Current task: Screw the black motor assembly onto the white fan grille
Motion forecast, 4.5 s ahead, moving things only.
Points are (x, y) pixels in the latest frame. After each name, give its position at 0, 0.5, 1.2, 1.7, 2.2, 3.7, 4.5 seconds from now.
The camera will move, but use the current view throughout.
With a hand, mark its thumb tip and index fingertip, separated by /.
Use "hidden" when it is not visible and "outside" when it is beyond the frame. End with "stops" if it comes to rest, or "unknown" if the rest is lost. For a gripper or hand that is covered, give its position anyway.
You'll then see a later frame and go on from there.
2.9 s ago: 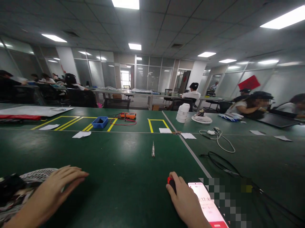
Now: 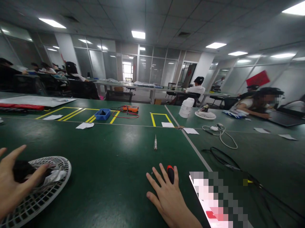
white fan grille with black motor: (36, 184) (75, 176) (102, 171) (130, 171) (128, 171) (128, 168) (128, 168)
right hand: (146, 193)/(145, 175) (148, 189)/(147, 173) (160, 182)/(152, 177) (164, 182)/(157, 181) (163, 183)/(155, 182) (159, 185)/(159, 181) (156, 187)/(153, 181)

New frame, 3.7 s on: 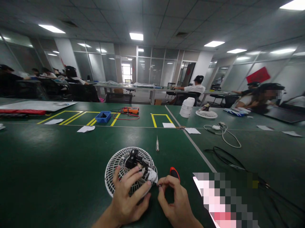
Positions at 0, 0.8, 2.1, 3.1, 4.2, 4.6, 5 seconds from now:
red and black screwdriver: (175, 175) (175, 175) (174, 183) (166, 179) (171, 170) stops
left hand: (144, 188)/(148, 182) (146, 188)/(153, 186) (135, 183)/(140, 182) (132, 179)/(137, 179) (130, 177)/(135, 176) stops
right hand: (162, 187)/(162, 184) (159, 190)/(156, 184) (170, 183)/(173, 169) (173, 173)/(173, 165) (178, 170)/(180, 164) stops

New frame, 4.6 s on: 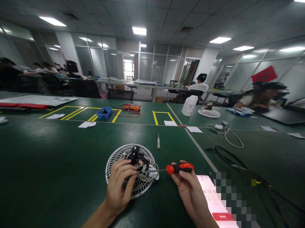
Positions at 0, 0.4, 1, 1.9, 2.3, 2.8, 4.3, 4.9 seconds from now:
red and black screwdriver: (173, 169) (173, 169) (174, 170) (174, 170) (180, 168) (178, 168) stops
left hand: (131, 174)/(136, 173) (131, 174)/(136, 174) (132, 176)/(137, 175) (136, 177)/(137, 168) (135, 168)/(124, 150) (135, 167)/(123, 151) (134, 167)/(125, 153) (134, 167)/(121, 152)
right hand: (180, 169)/(183, 162) (180, 169)/(182, 163) (180, 167)/(183, 161) (181, 166)/(182, 164) (184, 165)/(189, 168) (182, 166)/(188, 169) (182, 164)/(184, 161) (182, 163)/(187, 161)

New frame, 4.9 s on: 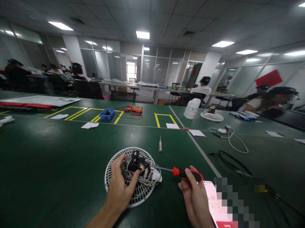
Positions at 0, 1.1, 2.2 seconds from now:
left hand: (135, 170)/(123, 154) (134, 168)/(124, 154) (142, 163)/(132, 146)

